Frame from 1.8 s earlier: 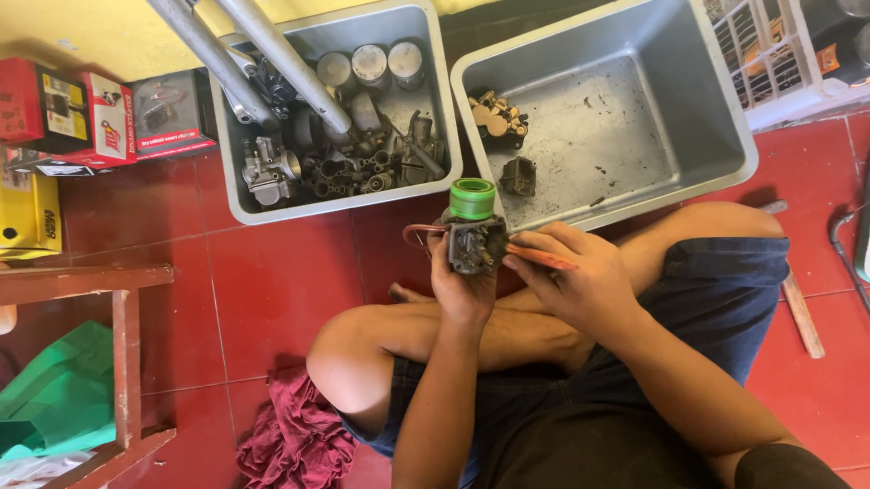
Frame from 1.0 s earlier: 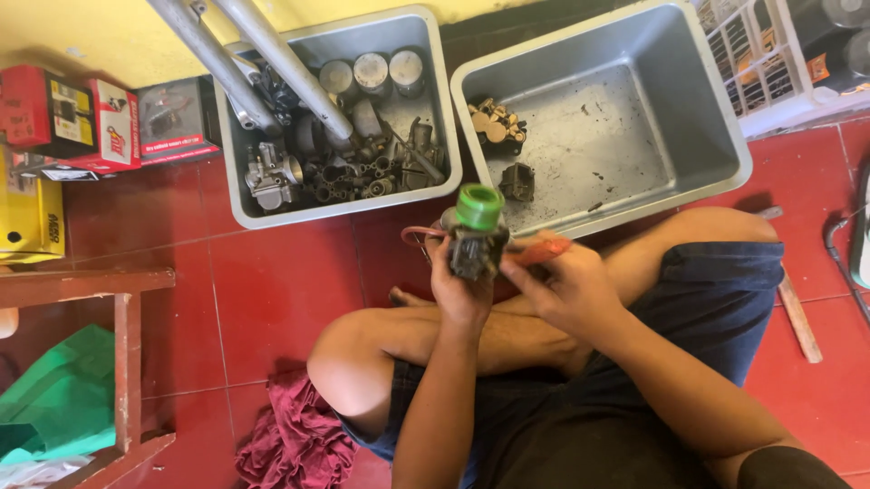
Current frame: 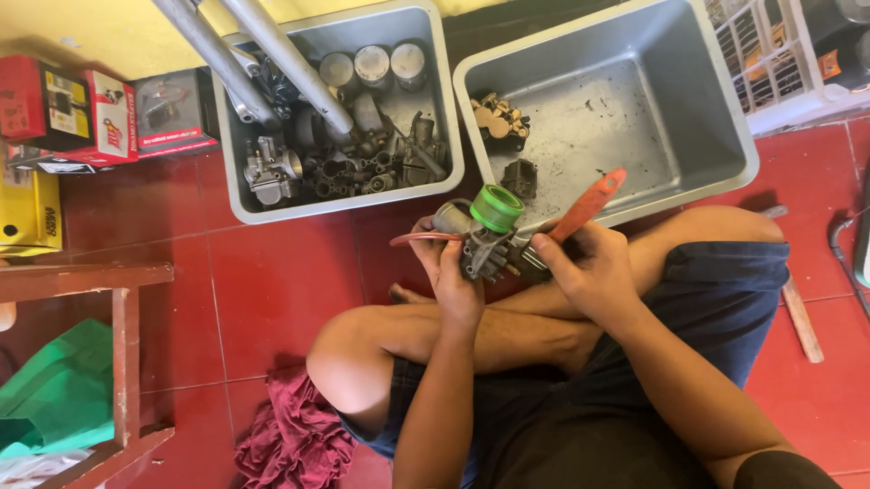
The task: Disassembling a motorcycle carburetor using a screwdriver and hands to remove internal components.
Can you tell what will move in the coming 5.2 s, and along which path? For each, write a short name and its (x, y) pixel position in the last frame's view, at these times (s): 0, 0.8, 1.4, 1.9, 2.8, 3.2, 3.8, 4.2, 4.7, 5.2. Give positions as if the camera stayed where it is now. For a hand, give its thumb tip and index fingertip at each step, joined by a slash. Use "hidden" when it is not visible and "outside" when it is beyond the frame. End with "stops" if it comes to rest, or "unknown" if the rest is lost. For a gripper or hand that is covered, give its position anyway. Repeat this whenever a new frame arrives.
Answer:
carburetor with green intake and red hose: (480, 235) (481, 230) (481, 231) (475, 228) (481, 231) (485, 235) (495, 224) (502, 227) (461, 252) (462, 253)
paintbrush with orange handle: (564, 227) (558, 227) (544, 231) (564, 237) (540, 244) (532, 236) (560, 214) (582, 225) (558, 232) (537, 235)
left hand: (452, 236)/(427, 224) (462, 234)/(428, 231) (466, 235)/(431, 231) (449, 225)/(432, 220) (468, 231)/(439, 229) (472, 231)/(440, 225) (492, 245)/(462, 208) (475, 252)/(426, 248) (411, 236)/(462, 213) (417, 240)/(460, 217)
right hand: (538, 242)/(541, 247) (526, 241)/(533, 243) (521, 256)/(529, 261) (530, 254)/(542, 267) (513, 262)/(528, 262) (507, 263)/(521, 263) (527, 232)/(528, 228) (521, 233)/(540, 230) (530, 239)/(510, 242) (497, 260)/(503, 262)

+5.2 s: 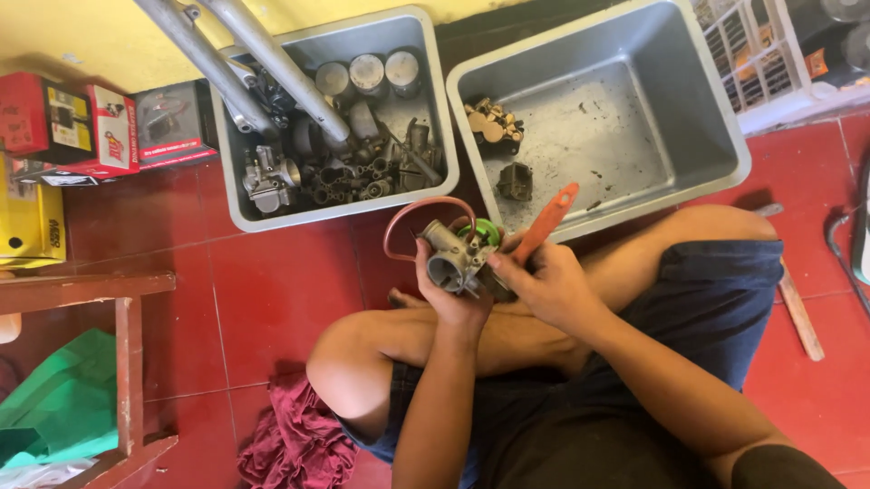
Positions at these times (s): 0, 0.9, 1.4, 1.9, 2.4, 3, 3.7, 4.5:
carburetor with green intake and red hose: (459, 257) (461, 253) (459, 249) (461, 251) (461, 251) (459, 273) (483, 300) (531, 290)
paintbrush with orange handle: (533, 238) (523, 245) (555, 235) (517, 251) (547, 250) (595, 240) (567, 251) (626, 259)
left hand: (414, 244)/(457, 221) (414, 231)/(452, 219) (428, 233)/(439, 223) (457, 230)/(447, 231) (456, 231)/(446, 232) (401, 248)/(438, 202) (428, 256)/(495, 204) (485, 274)/(499, 252)
right hand: (494, 263)/(499, 265) (500, 268)/(512, 262) (512, 247)/(522, 252) (478, 272)/(487, 260) (503, 254)/(512, 248) (550, 253)/(548, 244) (561, 265)/(544, 277) (594, 288)/(595, 298)

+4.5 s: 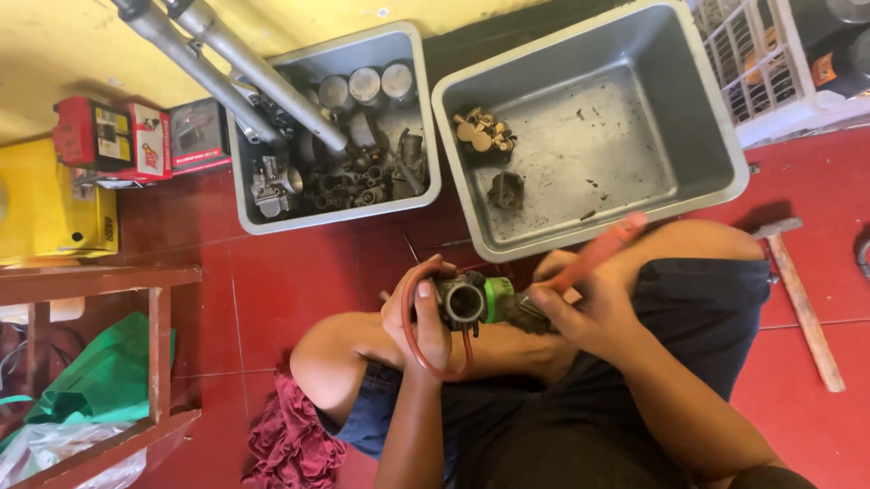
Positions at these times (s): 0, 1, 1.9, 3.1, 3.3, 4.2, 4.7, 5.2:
carburetor with green intake and red hose: (468, 299) (439, 334) (431, 365) (445, 362) (435, 354) (443, 290) (433, 295) (452, 292)
paintbrush with orange handle: (571, 273) (605, 303) (597, 329) (530, 350) (573, 306) (571, 310) (549, 276) (544, 264)
left hand: (421, 282)/(443, 262) (408, 301)/(420, 281) (432, 312)/(441, 323) (448, 318)/(461, 302) (438, 310)/(449, 299) (414, 278)/(429, 276) (397, 272)/(409, 264) (417, 255)/(424, 253)
right hand: (536, 300)/(542, 310) (553, 338)/(562, 329) (534, 353)/(541, 344) (493, 372)/(486, 343) (513, 332)/(525, 316) (507, 326)/(523, 324) (503, 288)/(513, 283) (501, 282)/(507, 274)

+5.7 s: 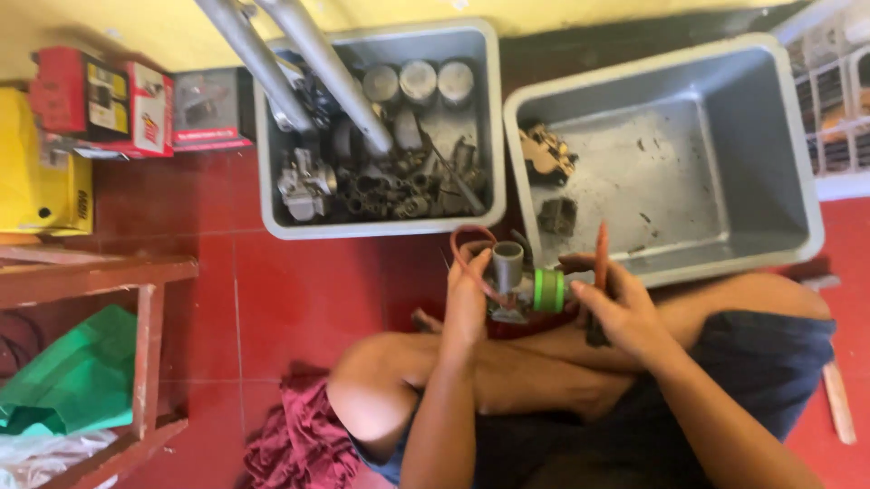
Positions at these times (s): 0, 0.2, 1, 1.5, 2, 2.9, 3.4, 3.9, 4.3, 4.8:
carburetor with green intake and red hose: (519, 285) (500, 262) (542, 271) (523, 307) (532, 322) (542, 300) (544, 210) (539, 185) (522, 197) (510, 207)
paintbrush with orange handle: (600, 281) (564, 251) (612, 268) (568, 324) (579, 352) (647, 296) (708, 155) (658, 179) (660, 169) (668, 184)
left hand: (484, 249)/(490, 244) (467, 233)/(475, 228) (541, 282)/(519, 237) (522, 303)/(506, 273) (515, 298)/(523, 290) (524, 279)/(521, 275) (519, 176)/(526, 194) (526, 173)/(520, 177) (497, 185)/(495, 181) (489, 194)/(529, 193)
right hand: (577, 283)/(568, 263) (549, 269)/(539, 245) (596, 280)/(608, 291) (550, 352)/(560, 309) (536, 399)/(558, 321) (626, 308)/(626, 317) (707, 144)/(692, 138) (598, 198)/(613, 174) (605, 167)/(624, 157) (613, 184)/(624, 172)

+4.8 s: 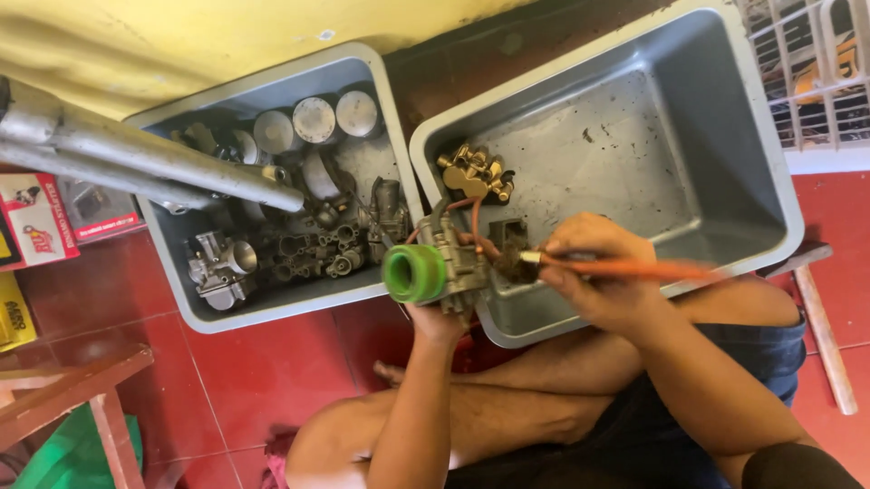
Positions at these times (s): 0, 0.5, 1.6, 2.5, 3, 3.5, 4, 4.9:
carburetor with green intake and red hose: (442, 266) (456, 280) (463, 280) (474, 259) (484, 255) (488, 250) (481, 253) (502, 397)
paintbrush with orange handle: (604, 268) (611, 259) (590, 254) (593, 255) (594, 237) (602, 225) (615, 209) outside
left hand: (414, 256)/(462, 244) (419, 245)/(481, 247) (421, 247)/(465, 230) (417, 250)/(464, 223) (433, 251)/(473, 214) (455, 233)/(480, 217) (450, 237)/(467, 224) (433, 429)/(503, 370)
right hand: (539, 269)/(551, 253) (545, 270)/(553, 269) (530, 267)/(533, 270) (531, 261)/(540, 253) (540, 250)/(551, 258) (556, 234)/(562, 234) (586, 200)/(584, 209) outside

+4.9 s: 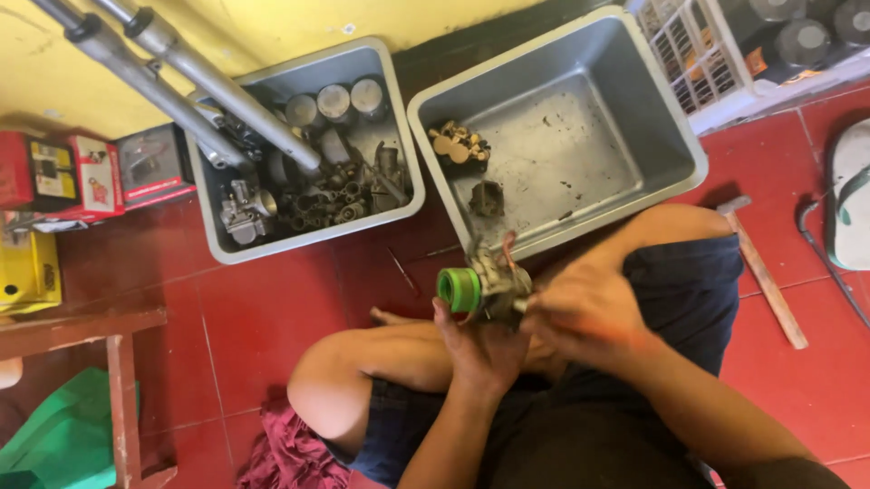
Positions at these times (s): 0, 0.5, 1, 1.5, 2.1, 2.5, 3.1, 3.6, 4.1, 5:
carburetor with green intake and red hose: (483, 285) (484, 321) (480, 329) (486, 319) (459, 267) (464, 277) (460, 268) (456, 264) (457, 255) (450, 256)
paintbrush with orange handle: (571, 322) (564, 358) (600, 354) (598, 310) (568, 249) (543, 262) (529, 242) (511, 243) (490, 254) (481, 260)
left hand: (428, 301)/(484, 276) (448, 320)/(502, 298) (433, 321)/(499, 297) (444, 304)/(502, 290) (421, 265)/(457, 246) (413, 262)/(477, 266) (427, 256)/(457, 244) (425, 254)/(454, 243) (453, 247)/(452, 252) (428, 247)/(439, 257)
right hand: (529, 325)/(527, 299) (513, 356)/(519, 336) (541, 344)/(552, 327) (543, 325)/(550, 317) (533, 256)/(533, 247) (492, 272)/(500, 263) (490, 246)/(495, 250) (478, 250)/(489, 256) (460, 270)/(485, 268) (457, 273)/(471, 270)

